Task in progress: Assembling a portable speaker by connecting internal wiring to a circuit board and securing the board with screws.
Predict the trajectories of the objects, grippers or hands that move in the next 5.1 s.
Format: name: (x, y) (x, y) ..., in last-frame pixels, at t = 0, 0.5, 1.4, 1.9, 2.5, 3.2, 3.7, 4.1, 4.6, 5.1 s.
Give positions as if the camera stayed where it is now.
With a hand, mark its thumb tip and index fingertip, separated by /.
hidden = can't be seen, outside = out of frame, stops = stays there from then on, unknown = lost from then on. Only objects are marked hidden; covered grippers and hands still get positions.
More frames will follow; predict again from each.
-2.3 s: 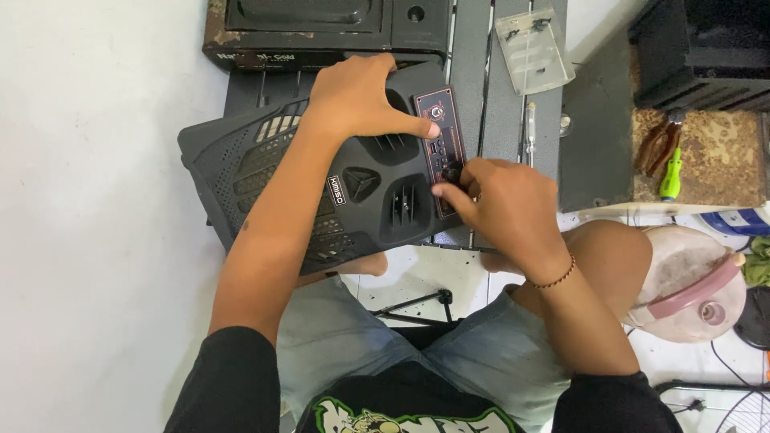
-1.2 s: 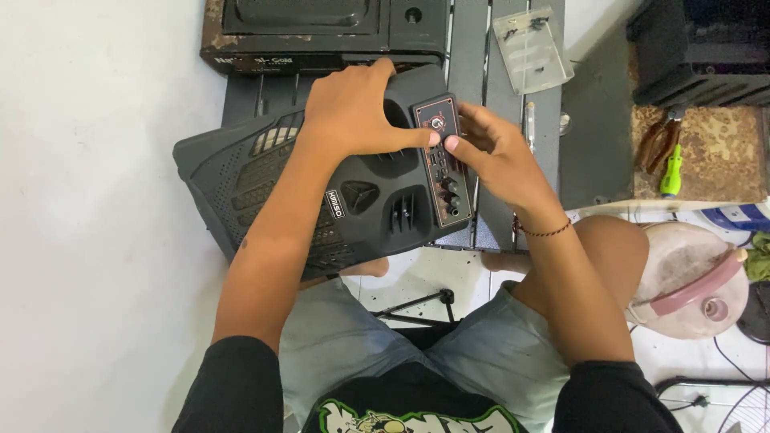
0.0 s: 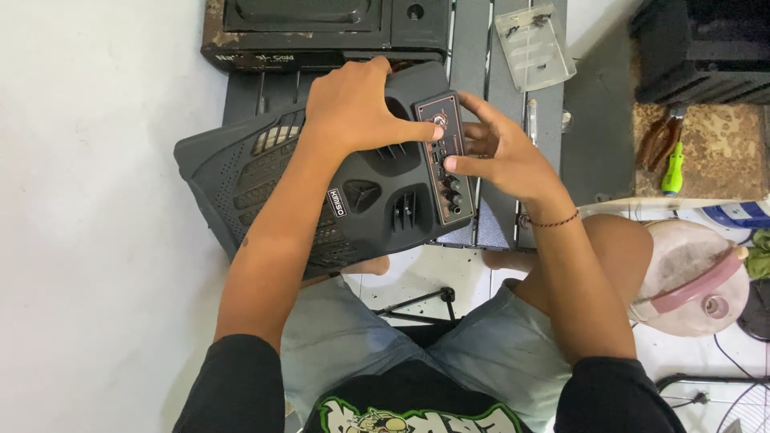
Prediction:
right hand: (453, 170)/(454, 97) (449, 198)/(453, 97) (565, 6)/(555, 0) (552, 21)/(541, 12) (544, 38)/(543, 30) (564, 21)/(568, 24) (545, 42)/(544, 35) (552, 21)/(547, 14) (535, 20)/(515, 27) (535, 23)/(520, 27)

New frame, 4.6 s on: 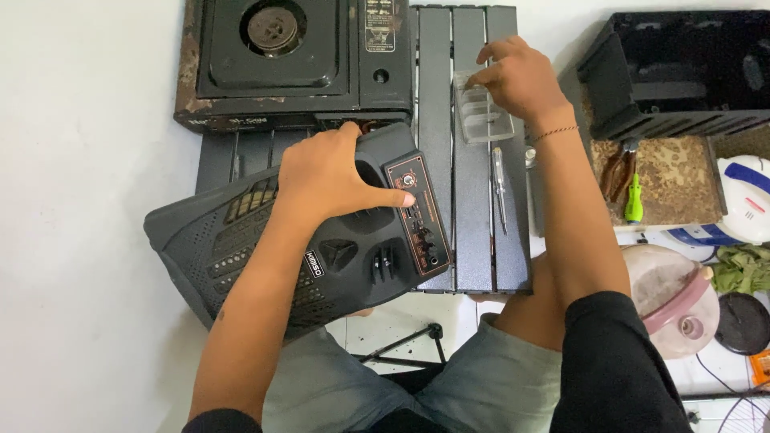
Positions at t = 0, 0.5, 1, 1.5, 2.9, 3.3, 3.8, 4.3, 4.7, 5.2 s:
small black screw: hidden hidden (494, 73) (439, 140) (413, 163) (416, 160) (416, 161) (417, 158) stops
right hand: (491, 78)/(473, 84) (490, 79)/(478, 83) (504, 71)/(490, 66) (443, 138)/(438, 139) (424, 156)/(418, 165) (424, 156)/(427, 168) (425, 159)/(431, 169) (426, 158)/(437, 170) (426, 153)/(437, 170) (515, 155)/(524, 165)

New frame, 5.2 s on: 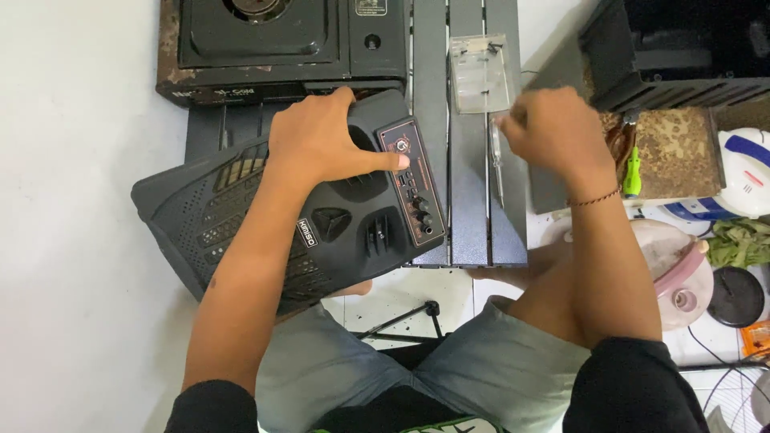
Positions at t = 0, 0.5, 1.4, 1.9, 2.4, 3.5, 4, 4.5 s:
dark green and yellow screwdriver: hidden hidden hidden (202, 155) (202, 155) (417, 105) (495, 148) (483, 124)
left hand: (402, 164)/(348, 114) (402, 164)/(346, 117) (396, 168)/(340, 116) (386, 174)/(320, 120) (385, 171)/(323, 117) (402, 165)/(339, 122) (399, 163)/(338, 112) (401, 164)/(342, 118)
right hand: (509, 122)/(519, 133) (496, 136)/(515, 134) (524, 97)/(522, 88) (387, 135)/(380, 125) (374, 129)/(374, 122) (505, 104)/(500, 95) (499, 123)/(528, 91) (470, 126)/(496, 95)

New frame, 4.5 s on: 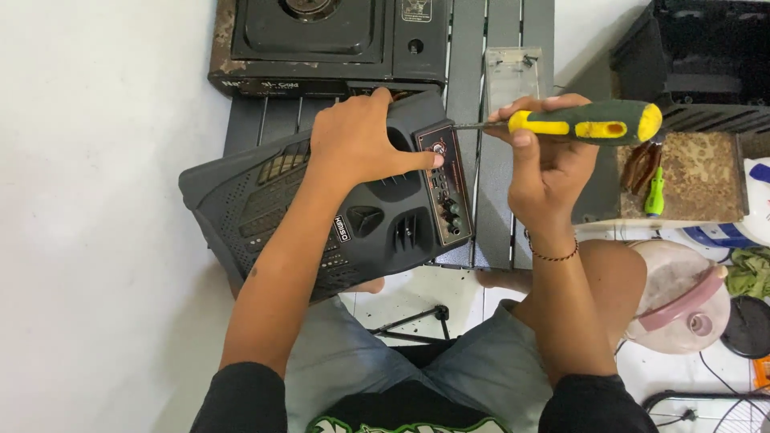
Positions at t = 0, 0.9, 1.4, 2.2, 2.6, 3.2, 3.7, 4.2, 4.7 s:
dark green and yellow screwdriver: (561, 124) (549, 131) (507, 116) (512, 117) (540, 124) (542, 136) (506, 135) (524, 138) (534, 136)
right hand: (515, 133)/(545, 104) (500, 140)/(543, 111) (488, 108)/(557, 52) (526, 113)/(545, 50) (562, 119)/(600, 51) (557, 118)/(601, 52) (523, 120)/(568, 68) (511, 110)/(563, 88) (536, 87)/(578, 73)

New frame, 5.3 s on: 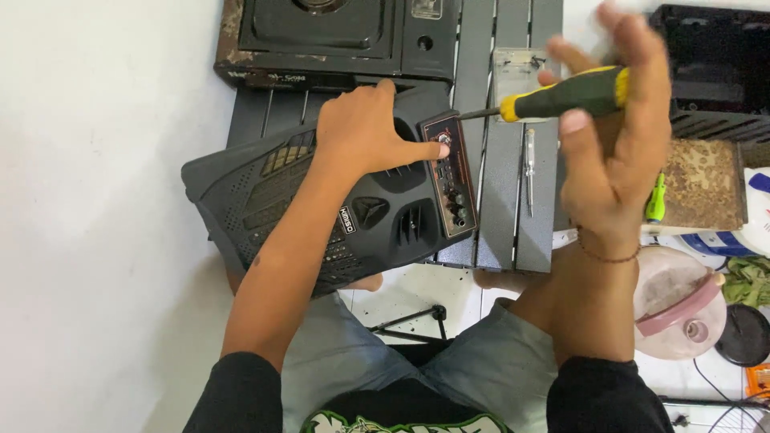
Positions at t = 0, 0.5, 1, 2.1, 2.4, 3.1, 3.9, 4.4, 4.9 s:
dark green and yellow screwdriver: (547, 101) (521, 111) (525, 109) (541, 108) (540, 110) (532, 115) (479, 129) (483, 167) (483, 167)
right hand: (568, 112)/(634, 23) (533, 121)/(562, 53) (531, 116)/(563, 68) (544, 98)/(584, 64) (567, 124)/(616, 40) (540, 105)/(565, 88) (476, 153)/(482, 114) (538, 67)/(545, 62) (514, 65)/(524, 67)

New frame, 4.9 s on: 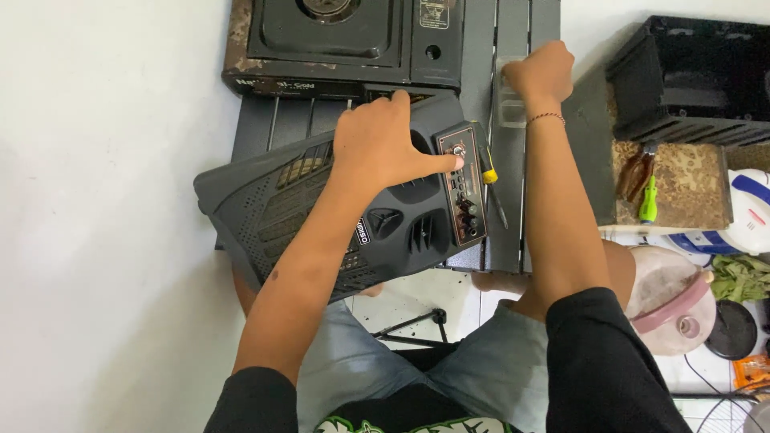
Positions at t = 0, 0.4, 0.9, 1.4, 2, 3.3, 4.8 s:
small black screw: hidden hidden hidden (507, 158) (489, 238) (462, 243) (462, 245)
left hand: (457, 164)/(395, 123) (457, 164)/(395, 123) (459, 165)/(395, 122) (453, 164)/(393, 118) stops
right hand: (514, 74)/(524, 75) (517, 71)/(525, 67) (517, 67)/(527, 62) (522, 150)/(520, 147) (491, 244)/(495, 235) (465, 250)/(464, 240) (469, 249)/(469, 242)

